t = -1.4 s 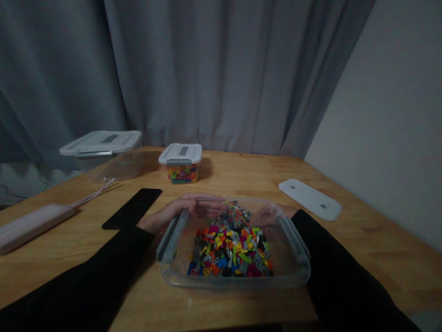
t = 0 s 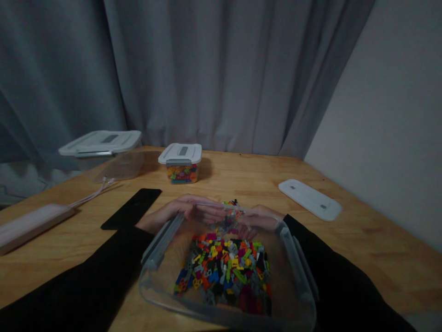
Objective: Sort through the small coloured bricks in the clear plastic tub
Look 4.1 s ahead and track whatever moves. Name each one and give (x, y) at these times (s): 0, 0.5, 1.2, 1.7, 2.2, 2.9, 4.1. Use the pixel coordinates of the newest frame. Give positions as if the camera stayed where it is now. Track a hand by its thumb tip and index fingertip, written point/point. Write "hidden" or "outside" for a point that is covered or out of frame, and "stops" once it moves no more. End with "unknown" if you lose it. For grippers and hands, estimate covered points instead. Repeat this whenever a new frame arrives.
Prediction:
clear plastic tub of coloured bricks: (228, 264) (228, 264) (225, 256) (229, 248) stops
left hand: (202, 215)/(215, 199) (202, 190)/(209, 189) (196, 186)/(203, 185) unknown
right hand: (239, 221)/(241, 231) (236, 212)/(230, 223) (241, 207)/(235, 208) (232, 227)/(230, 204) (234, 223)/(231, 210) (236, 215)/(234, 211) (250, 197)/(249, 193)

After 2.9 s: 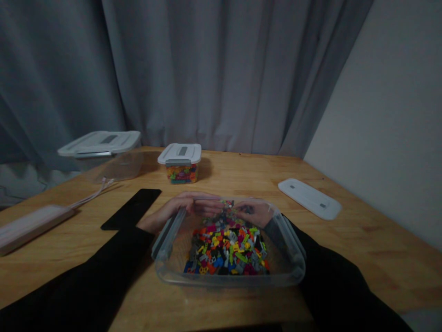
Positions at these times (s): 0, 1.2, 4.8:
left hand: (194, 214)/(220, 201) (196, 214)/(220, 200) (208, 207)/(209, 207)
right hand: (235, 213)/(233, 210) (249, 195)/(248, 191) (261, 215)/(235, 208)

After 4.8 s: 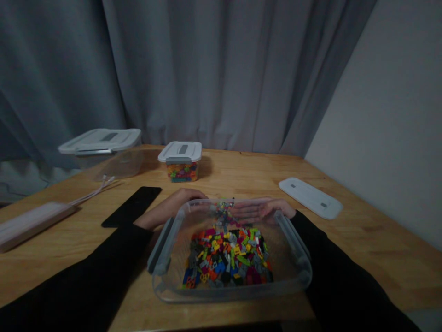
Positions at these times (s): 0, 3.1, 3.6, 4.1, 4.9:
small purple brick: hidden hidden (201, 184) (207, 202) hidden

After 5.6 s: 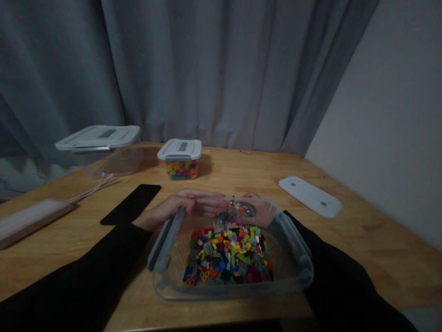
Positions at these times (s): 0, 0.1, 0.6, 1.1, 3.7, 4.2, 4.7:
right hand: (237, 222)/(234, 202) (238, 221)/(235, 202) (241, 215)/(238, 206) (241, 213)/(240, 206) unknown

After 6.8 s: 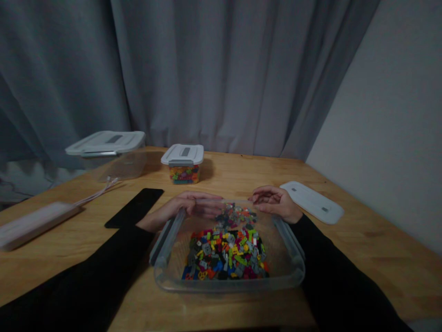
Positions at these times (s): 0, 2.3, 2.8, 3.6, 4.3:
small lime green brick: hidden hidden hidden (207, 191) (206, 205)
right hand: (257, 210)/(254, 194) (262, 219)/(240, 204) stops

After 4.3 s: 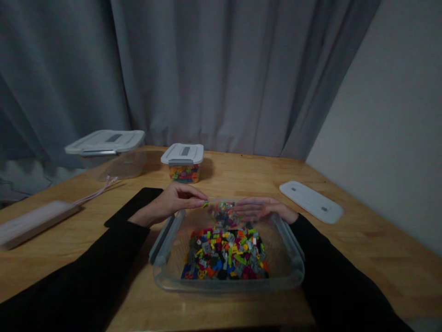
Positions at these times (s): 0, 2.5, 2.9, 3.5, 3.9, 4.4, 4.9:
small brown brick: hidden hidden hidden (207, 194) (206, 207) hidden hidden
right hand: (261, 218)/(239, 203) (260, 219)/(239, 204) (260, 218)/(239, 204) (260, 218)/(239, 204) (255, 192)/(247, 199) unknown

